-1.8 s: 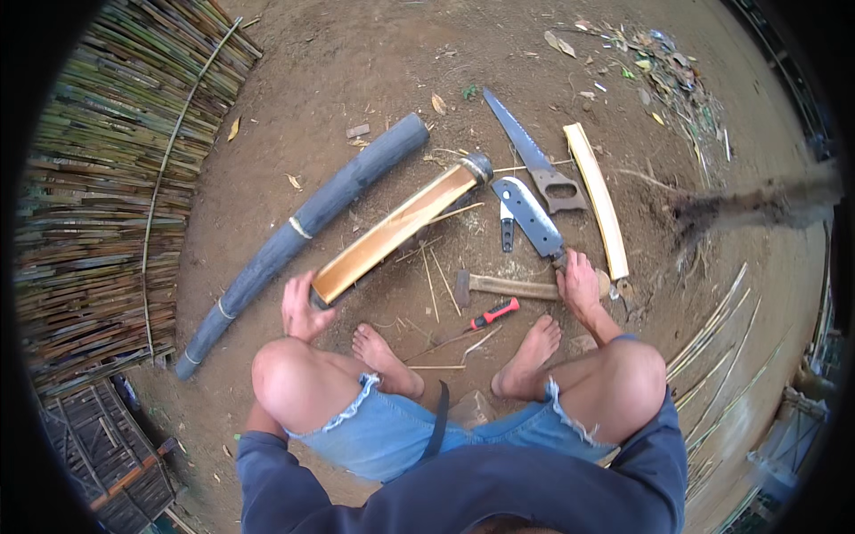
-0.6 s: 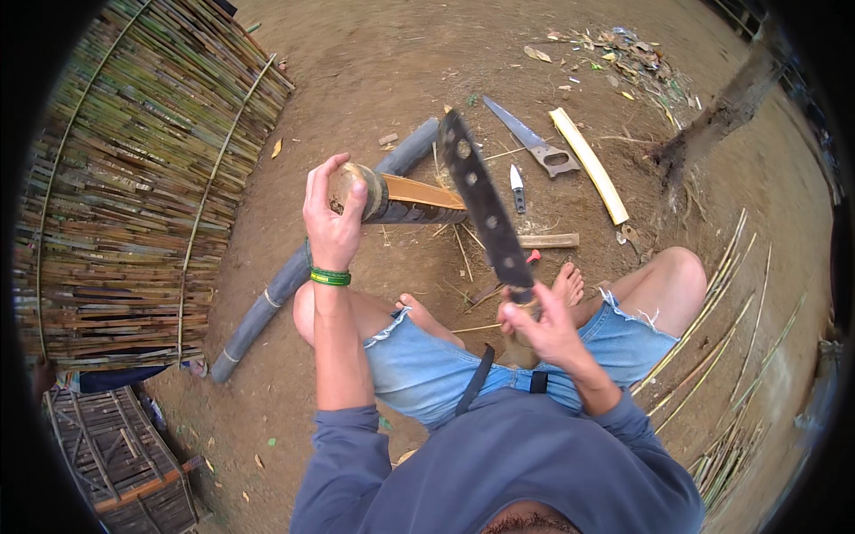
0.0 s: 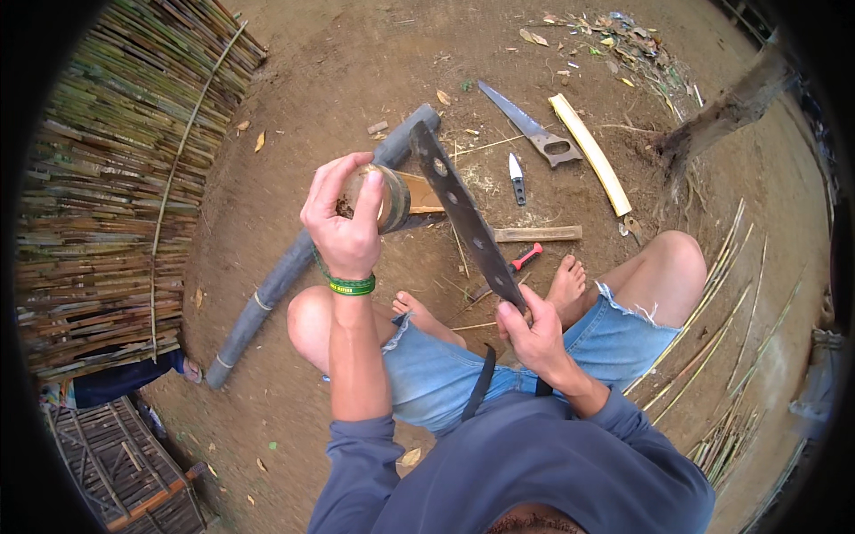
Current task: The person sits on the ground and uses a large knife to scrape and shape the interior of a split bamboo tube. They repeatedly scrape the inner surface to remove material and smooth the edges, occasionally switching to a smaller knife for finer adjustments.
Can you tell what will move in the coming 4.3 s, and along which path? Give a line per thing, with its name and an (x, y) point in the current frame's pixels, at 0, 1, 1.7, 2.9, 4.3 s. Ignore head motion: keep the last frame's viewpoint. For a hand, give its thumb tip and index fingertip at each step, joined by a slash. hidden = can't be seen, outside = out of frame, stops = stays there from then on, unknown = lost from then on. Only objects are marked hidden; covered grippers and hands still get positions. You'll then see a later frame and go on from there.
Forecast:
split bamboo tube: (403, 198) (417, 180) (409, 182) (410, 189) (401, 171)
large knife with dark spotted blade: (481, 240) (504, 257) (498, 240) (498, 261) (481, 242)
left hand: (376, 176)/(365, 157) (381, 161)/(385, 141) (371, 163)/(376, 142) (361, 164)/(367, 143) (360, 146)/(351, 129)
right hand: (498, 304)/(497, 302) (525, 302)/(521, 315) (524, 294)/(523, 312) (519, 301)/(531, 312) (495, 268)/(509, 276)

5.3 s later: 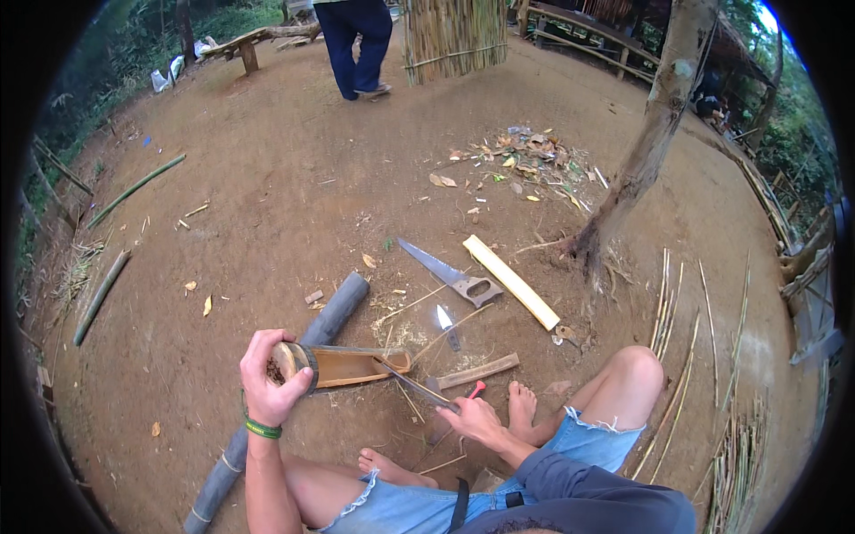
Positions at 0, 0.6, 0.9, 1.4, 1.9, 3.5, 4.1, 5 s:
split bamboo tube: (341, 367) (352, 368) stops
large knife with dark spotted blade: (425, 391) (404, 397) (408, 398) (415, 405) (413, 406) (398, 401) stops
left hand: (311, 373)/(288, 341) (316, 371)/(295, 337) (315, 378)/(295, 344) (329, 394)/(313, 357) (326, 389)/(310, 355) (305, 384)/(288, 351) stops
right hand: (438, 409)/(456, 411) (433, 423)/(454, 421) (439, 419)/(459, 416) (451, 425)/(459, 424) (453, 426)/(467, 424) (448, 432)/(463, 416) (455, 427)/(466, 413) (457, 426)/(464, 413)

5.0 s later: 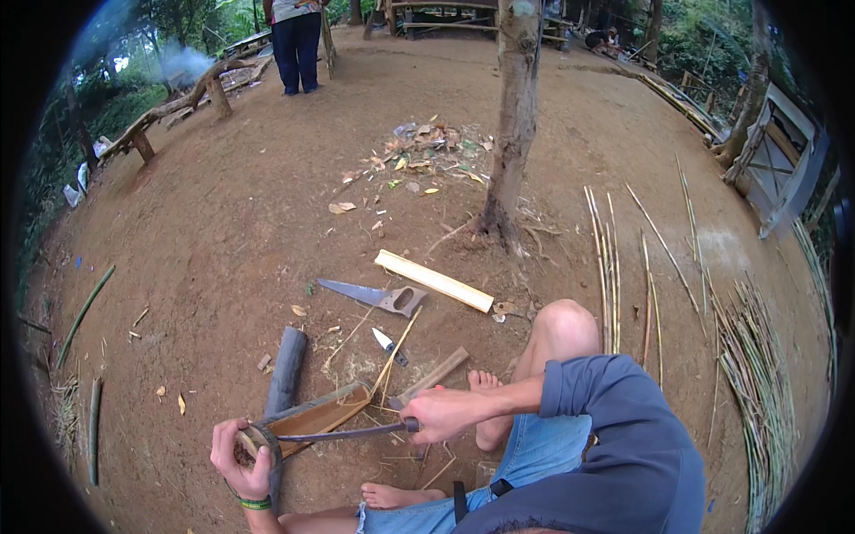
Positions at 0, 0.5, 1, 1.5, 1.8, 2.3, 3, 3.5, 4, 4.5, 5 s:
large knife with dark spotted blade: (358, 433) (359, 433) (359, 433) (376, 424) (366, 430) (365, 429) stops
left hand: (267, 448)/(243, 426) (268, 448)/(244, 425) (268, 448)/(243, 425) (282, 452)/(254, 429) (286, 451)/(256, 427) (281, 453)/(253, 427) (277, 450)/(249, 424) stops
right hand: (418, 440)/(422, 425) (422, 438)/(426, 426) (420, 436)/(425, 424) (434, 427)/(438, 415) (427, 430)/(431, 420) (426, 430)/(429, 420) stops

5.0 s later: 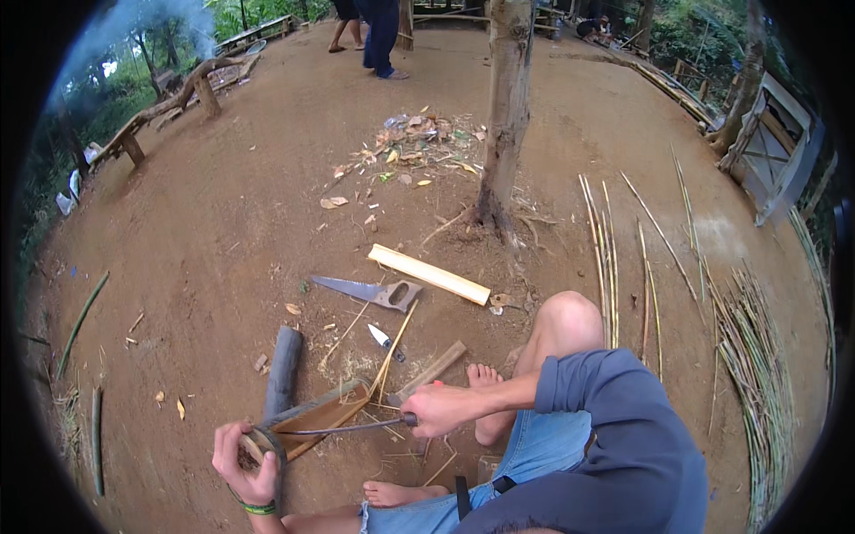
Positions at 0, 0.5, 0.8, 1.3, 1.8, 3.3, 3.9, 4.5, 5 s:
split bamboo tube: (307, 422) (305, 423) (306, 426) (296, 428) (294, 439) (296, 436) (294, 430) (288, 427) (273, 423)
large knife with dark spotted blade: (358, 427) (359, 433) (364, 430) (367, 429) (379, 424) (396, 418) (407, 400) (419, 401) (386, 418)
left hand: (274, 454)/(246, 430) (274, 456)/(245, 432) (282, 458)/(253, 433) (276, 454)/(249, 428) (287, 463)/(260, 436) (296, 465)/(270, 437) (293, 459)/(266, 430) (283, 452)/(256, 422) (240, 428)/(223, 412)
right hand: (421, 430)/(422, 419) (420, 432)/(423, 420) (423, 433)/(425, 421) (421, 436)/(424, 424) (436, 436)/(437, 425) (446, 431)/(451, 420) (445, 411)/(450, 401) (440, 415)/(449, 408) (426, 443)/(437, 437)

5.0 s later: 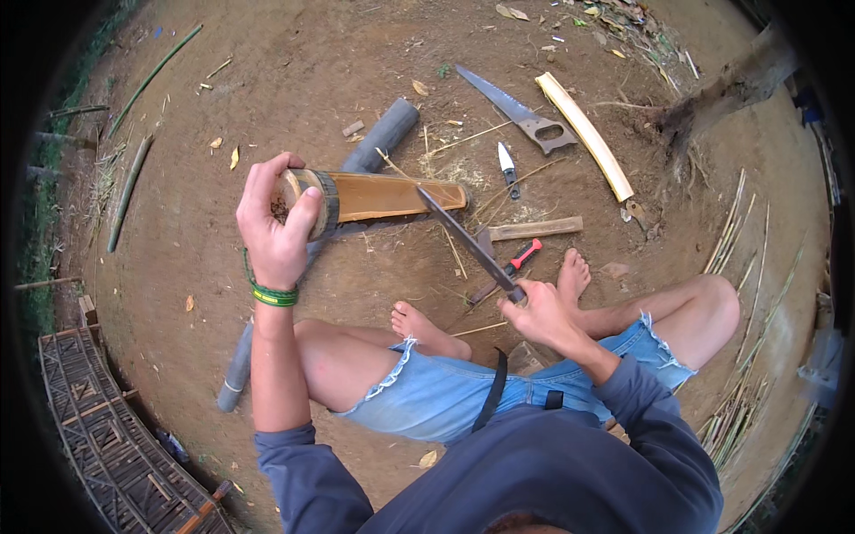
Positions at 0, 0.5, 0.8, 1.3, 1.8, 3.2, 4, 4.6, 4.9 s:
split bamboo tube: (363, 200) (395, 211) (400, 217) (397, 217) (396, 217) (402, 209) (394, 207) stops
large knife with dark spotted blade: (478, 251) (464, 271) (481, 259) (483, 253) (487, 256) (489, 244) (493, 249) (499, 258) (497, 257)
left hand: (313, 193)/(297, 165) (343, 209)/(328, 183) (363, 228)/(345, 193) (356, 232)/(340, 194) (361, 229)/(344, 190) (336, 214)/(320, 183) (319, 198)/(307, 176) (319, 195)/(306, 174) (326, 196)/(305, 172)
right hand: (504, 303)/(516, 302) (498, 325)/(504, 316) (510, 315)/(517, 307) (518, 302)/(525, 294) (514, 293)/(521, 285) (510, 270)/(523, 268) (501, 283)/(512, 289) (496, 278)/(503, 288) (493, 277)/(499, 290)

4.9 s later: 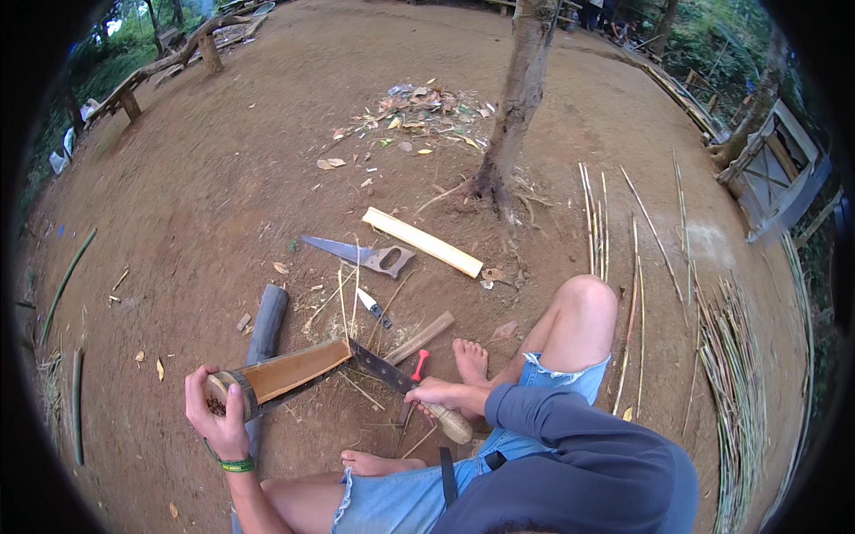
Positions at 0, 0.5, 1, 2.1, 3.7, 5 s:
large knife with dark spotted blade: (397, 380) (393, 378) (410, 368) (358, 391) (373, 382) (396, 365)
left hand: (231, 388)/(211, 374) (215, 388)/(201, 379) (218, 382)/(203, 375) (220, 364)/(210, 368) (247, 364)/(241, 362) (235, 375)/(231, 374)
right hand: (403, 398)/(414, 404) (414, 391)/(427, 388) (411, 383)/(416, 389) (385, 420)/(389, 411) (404, 411)/(407, 402) (413, 388)/(421, 385)

